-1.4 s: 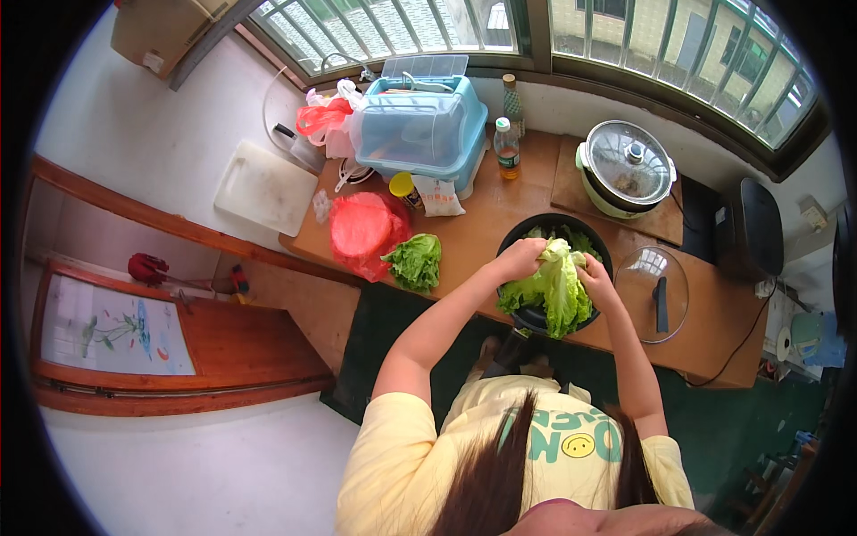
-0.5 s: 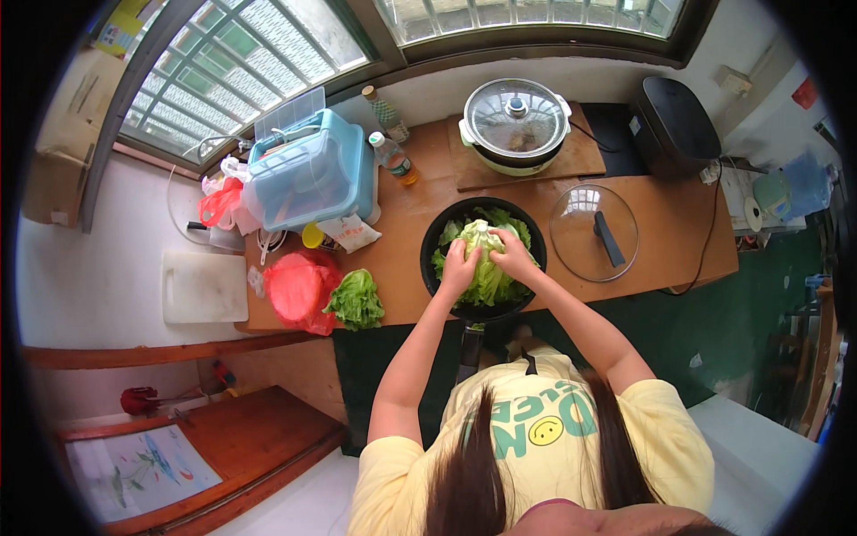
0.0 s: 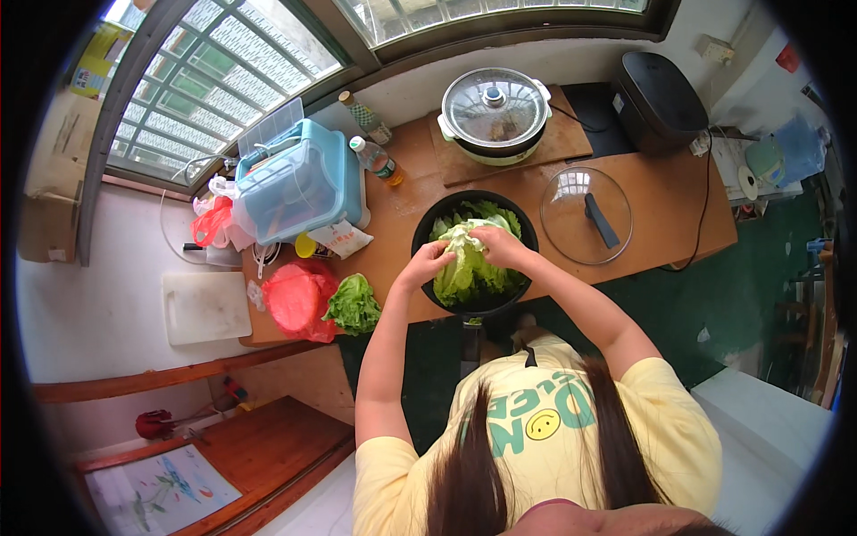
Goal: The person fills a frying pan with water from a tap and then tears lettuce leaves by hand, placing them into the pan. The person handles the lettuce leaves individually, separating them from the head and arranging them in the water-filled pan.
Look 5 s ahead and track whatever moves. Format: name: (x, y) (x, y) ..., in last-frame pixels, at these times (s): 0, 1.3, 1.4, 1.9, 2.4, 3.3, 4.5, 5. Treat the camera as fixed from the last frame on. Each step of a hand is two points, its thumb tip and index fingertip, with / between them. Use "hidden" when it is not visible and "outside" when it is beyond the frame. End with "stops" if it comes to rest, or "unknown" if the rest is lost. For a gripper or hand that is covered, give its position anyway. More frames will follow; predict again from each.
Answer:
green lettuce head: (467, 265) (477, 249) (478, 250) (479, 249) (479, 248) (476, 249) (486, 244) (480, 252)
small pale lettuce core: hidden hidden hidden (456, 275) (434, 261) (434, 267) (406, 317) (414, 312)
left hand: (456, 254)/(461, 249) (461, 244)/(451, 249) (455, 243)/(449, 254) (456, 250)/(457, 264) (441, 243)/(452, 255) (439, 239)/(439, 253) (399, 314)/(401, 308) (410, 306)/(411, 303)
right hand: (484, 247)/(472, 236) (463, 283)/(460, 263) (466, 284)/(462, 268) (469, 282)/(465, 275) (472, 279)/(469, 265) (480, 280)/(478, 273) (494, 266)/(496, 249) (418, 315)/(408, 287)

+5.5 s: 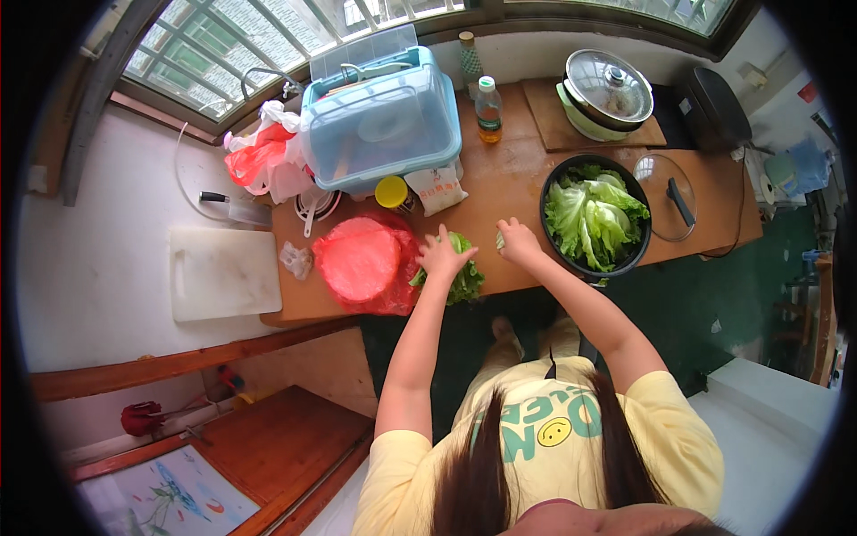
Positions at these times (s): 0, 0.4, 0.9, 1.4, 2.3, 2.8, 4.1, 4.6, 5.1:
green lettuce head: (454, 269) (457, 271) (476, 275) (472, 298) (509, 297) (599, 293) (566, 264) (609, 242) (557, 261)
left hand: (468, 251)/(442, 227) (456, 267)/(435, 237) (469, 262)/(453, 235) (468, 276)/(471, 256) (499, 260)/(492, 251) (567, 253)/(561, 246) (575, 276)/(552, 235) (594, 226)/(583, 220) (555, 234)/(548, 231)
right hand: (504, 247)/(502, 228) (480, 241)/(482, 224) (477, 257)/(477, 247) (507, 249)/(507, 240) (515, 278)/(511, 265) (599, 273)/(588, 262) (645, 217)/(647, 213) (608, 233)/(598, 215) (628, 194)/(629, 183)

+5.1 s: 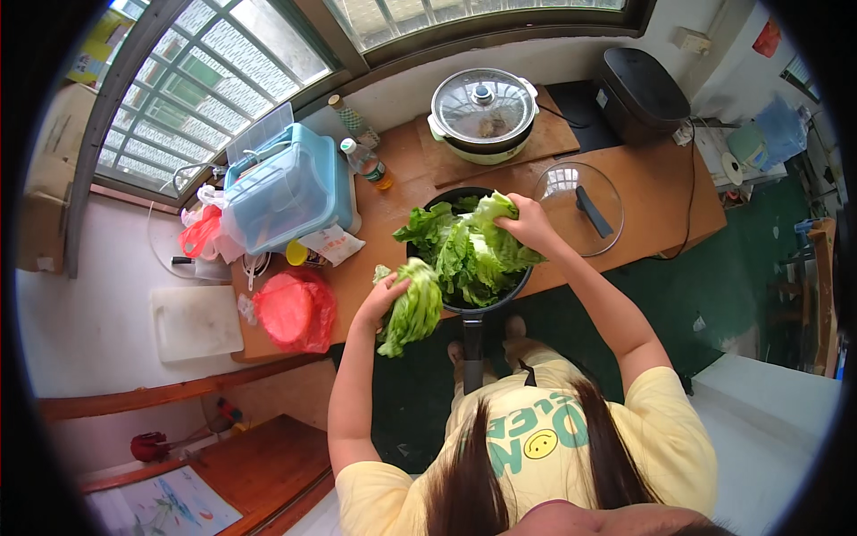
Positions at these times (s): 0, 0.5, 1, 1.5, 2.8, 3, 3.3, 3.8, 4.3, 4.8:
green lettuce head: (412, 304) (462, 278) (461, 279) (469, 276) (493, 239) (491, 257) (493, 267) (495, 257) (481, 253) (486, 251)
left hand: (411, 279)/(417, 274) (440, 252)/(440, 253) (448, 257)/(449, 247) (450, 253)/(453, 242) (495, 244)/(485, 236) (487, 253)/(478, 253) (468, 267)/(458, 265) (456, 243)/(441, 223) (464, 239)/(458, 244) (463, 246)/(461, 260)
right hand: (498, 223)/(502, 209) (452, 269)/(461, 234) (469, 267)/(460, 250) (471, 267)/(459, 250) (503, 241)/(505, 221) (501, 253)/(499, 231) (511, 259)/(497, 237) (518, 248)/(503, 230) (472, 284)/(477, 232) (486, 281)/(479, 261)

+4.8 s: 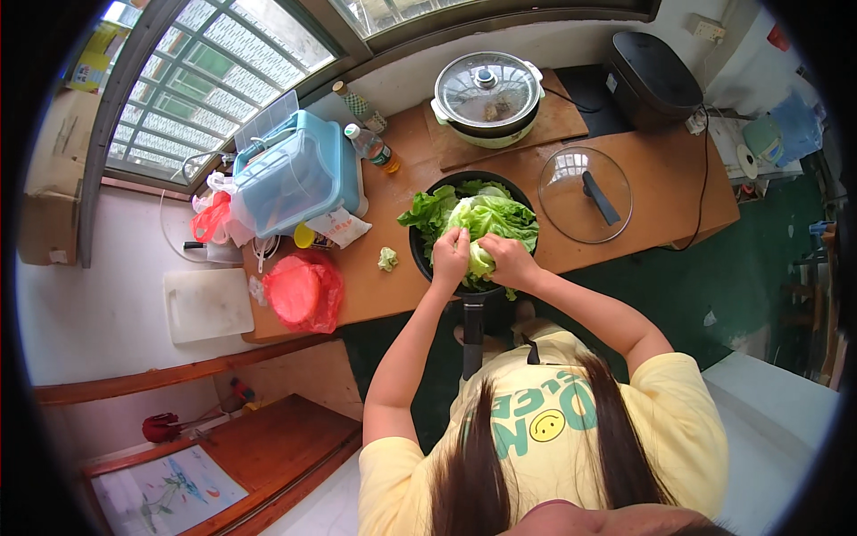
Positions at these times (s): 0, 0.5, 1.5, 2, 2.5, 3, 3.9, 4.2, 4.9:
green lettuce head: (483, 236) (479, 229) (461, 233) (460, 242) stops
small pale lettuce core: (387, 259) (387, 259) (391, 264) (356, 394) (293, 413) (278, 410) (215, 311) hidden hidden
small pale lettuce core: (478, 260) (457, 252) (416, 281) (369, 396) (306, 415) (288, 410) (224, 305) hidden hidden
left hand: (463, 230)/(461, 244) (468, 235)/(469, 245) (407, 271)/(399, 256) (357, 388)/(354, 377) (292, 412)/(292, 404) (278, 412)/(279, 405) (220, 315)/(231, 314) (268, 336)/(271, 338) (357, 363)/(360, 363)
right hand: (487, 265)/(479, 246) (494, 253)/(480, 242) (495, 247)/(489, 229) (508, 240)/(527, 230) (493, 201)/(507, 185) (306, 181)/(308, 167) (389, 376)/(399, 375) (415, 392)/(422, 390) (443, 438)/(451, 435)

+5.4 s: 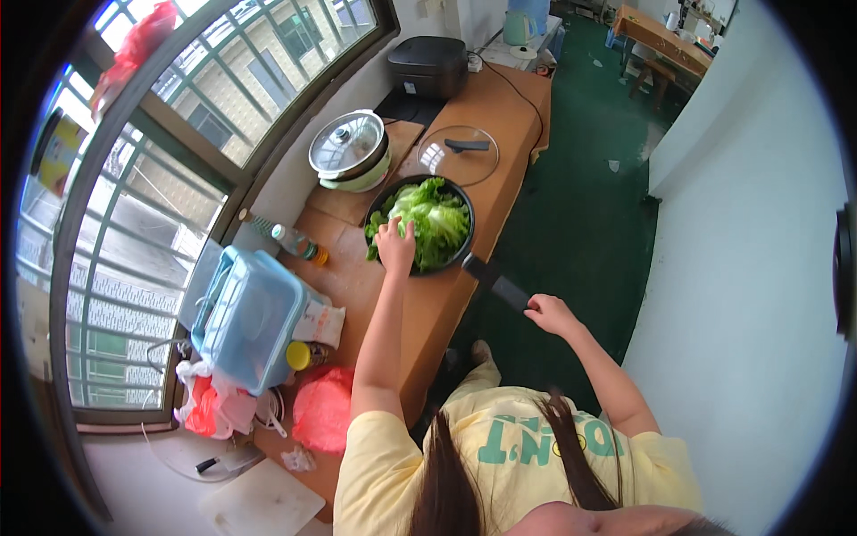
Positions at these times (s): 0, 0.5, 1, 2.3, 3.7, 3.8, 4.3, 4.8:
left hand: (412, 225)/(398, 218) (399, 238)/(390, 227) (434, 218)/(415, 214) (407, 227)/(399, 226) (423, 235)/(416, 232) (414, 244)/(406, 240) (403, 248)/(390, 248) (389, 243)/(372, 222)
right hand: (528, 312)/(531, 303) (435, 232)/(443, 221) (435, 213)/(428, 213) (424, 213)/(419, 211) (433, 227)/(424, 225) (433, 221)/(425, 217) (415, 229)/(409, 210) (421, 197)/(417, 184)

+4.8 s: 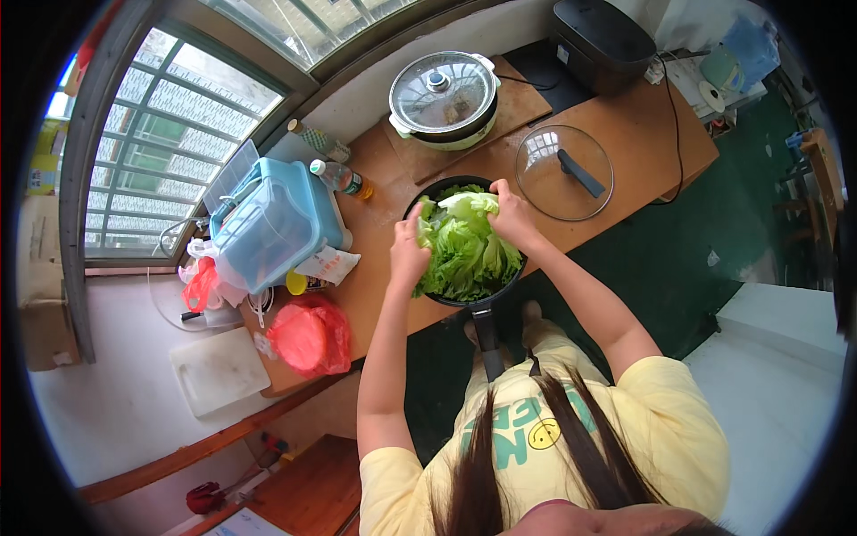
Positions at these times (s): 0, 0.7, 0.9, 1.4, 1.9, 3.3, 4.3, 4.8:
green lettuce head: (465, 245) (459, 246) (458, 244) (459, 248) (464, 249) (466, 241) (463, 246) (454, 230)
left hand: (426, 242)/(421, 209) (429, 246)/(414, 227) (422, 249)/(409, 230) (456, 248)/(430, 225) (446, 240)/(430, 229) (452, 221)/(417, 218) (449, 227)/(450, 216) (450, 235)/(435, 211)
right hand: (491, 211)/(496, 192) (491, 219)/(494, 199) (493, 214)/(499, 192) (476, 232)/(479, 205) (476, 226)/(476, 207) (461, 222)/(494, 199) (465, 236)/(468, 224) (462, 238)/(467, 199)

